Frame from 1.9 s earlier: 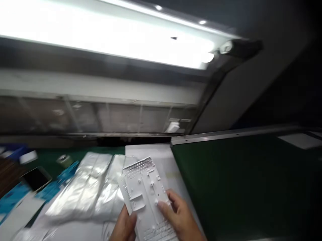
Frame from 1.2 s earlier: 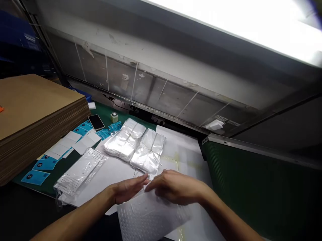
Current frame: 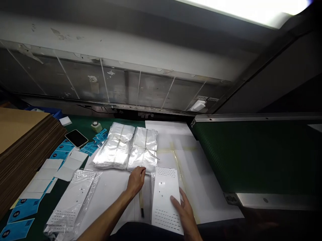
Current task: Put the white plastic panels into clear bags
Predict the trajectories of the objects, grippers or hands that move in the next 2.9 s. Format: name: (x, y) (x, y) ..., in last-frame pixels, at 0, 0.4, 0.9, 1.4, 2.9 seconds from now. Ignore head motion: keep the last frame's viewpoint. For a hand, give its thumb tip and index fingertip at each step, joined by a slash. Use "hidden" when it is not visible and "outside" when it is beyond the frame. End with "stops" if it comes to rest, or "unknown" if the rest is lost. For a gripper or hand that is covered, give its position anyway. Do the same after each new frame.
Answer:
pair of white perforated plastic panels: (167, 200) (175, 204) (167, 194) (156, 178) (178, 169)
clear plastic bag: hidden hidden hidden (138, 163) (82, 180)
left hand: (145, 171)/(146, 170) (151, 167)/(149, 167) (146, 162)/(146, 163) (141, 158)/(141, 158) (53, 179)/(50, 174)
right hand: (174, 194)/(177, 187) (185, 199)/(190, 192) (174, 190)/(171, 183) (161, 175)/(158, 170) (183, 170)/(180, 165)

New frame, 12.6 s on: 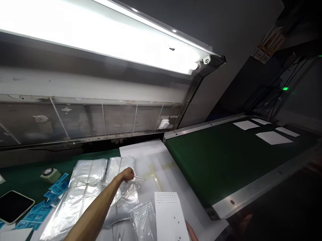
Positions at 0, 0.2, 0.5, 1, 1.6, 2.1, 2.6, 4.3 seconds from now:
pair of white perforated plastic panels: hidden (160, 222) (143, 231) (146, 209) (136, 215) (147, 223) outside (126, 223)
clear plastic bag: (128, 187) (125, 193) (119, 207) (115, 237) outside outside (126, 235) (126, 238)
left hand: (137, 176)/(135, 177) (134, 179)/(133, 178) (127, 196)/(127, 194) (117, 222)/(117, 227) outside (94, 231)/(109, 228) (93, 227)/(107, 215) unknown

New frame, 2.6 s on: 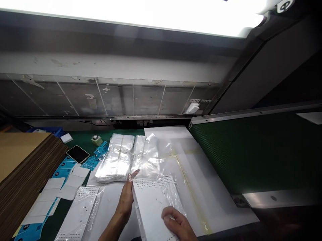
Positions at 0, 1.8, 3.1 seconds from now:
pair of white perforated plastic panels: (157, 210) (154, 180) (176, 204)
clear plastic bag: (154, 187) (155, 188) (176, 207)
right hand: (165, 219)/(163, 221) (159, 177)/(160, 162) (179, 196)/(178, 191)

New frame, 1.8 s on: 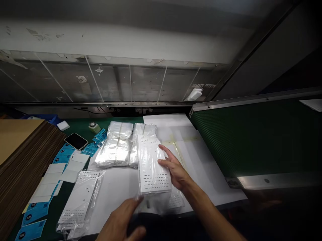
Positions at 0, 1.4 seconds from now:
pair of white perforated plastic panels: (153, 165) (173, 186)
clear plastic bag: (153, 173) (173, 189)
right hand: (158, 163)/(159, 148) (176, 179)/(175, 175)

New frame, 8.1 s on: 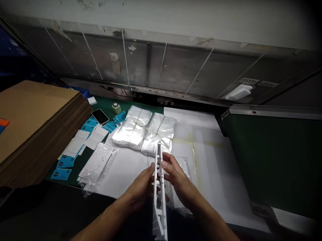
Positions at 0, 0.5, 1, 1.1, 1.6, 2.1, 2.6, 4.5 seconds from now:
pair of white perforated plastic panels: (159, 193) (173, 205) (174, 206) (173, 206) (177, 194) (204, 196) (186, 171) (177, 188)
clear plastic bag: hidden hidden hidden hidden hidden hidden (161, 149) (179, 158)
left hand: (160, 169)/(165, 172) (154, 167)/(159, 167) (154, 167)/(159, 167) (153, 167)/(159, 167) (164, 167)/(166, 164) (166, 155)/(164, 153) (158, 138)/(159, 143) (162, 148)/(164, 144)
right hand: (164, 159)/(160, 154) (179, 162)/(164, 164) (180, 161)/(162, 162) (179, 161)/(162, 163) (184, 187)/(188, 179) (218, 193)/(223, 188) (187, 169)/(183, 167) (186, 194)/(181, 188)

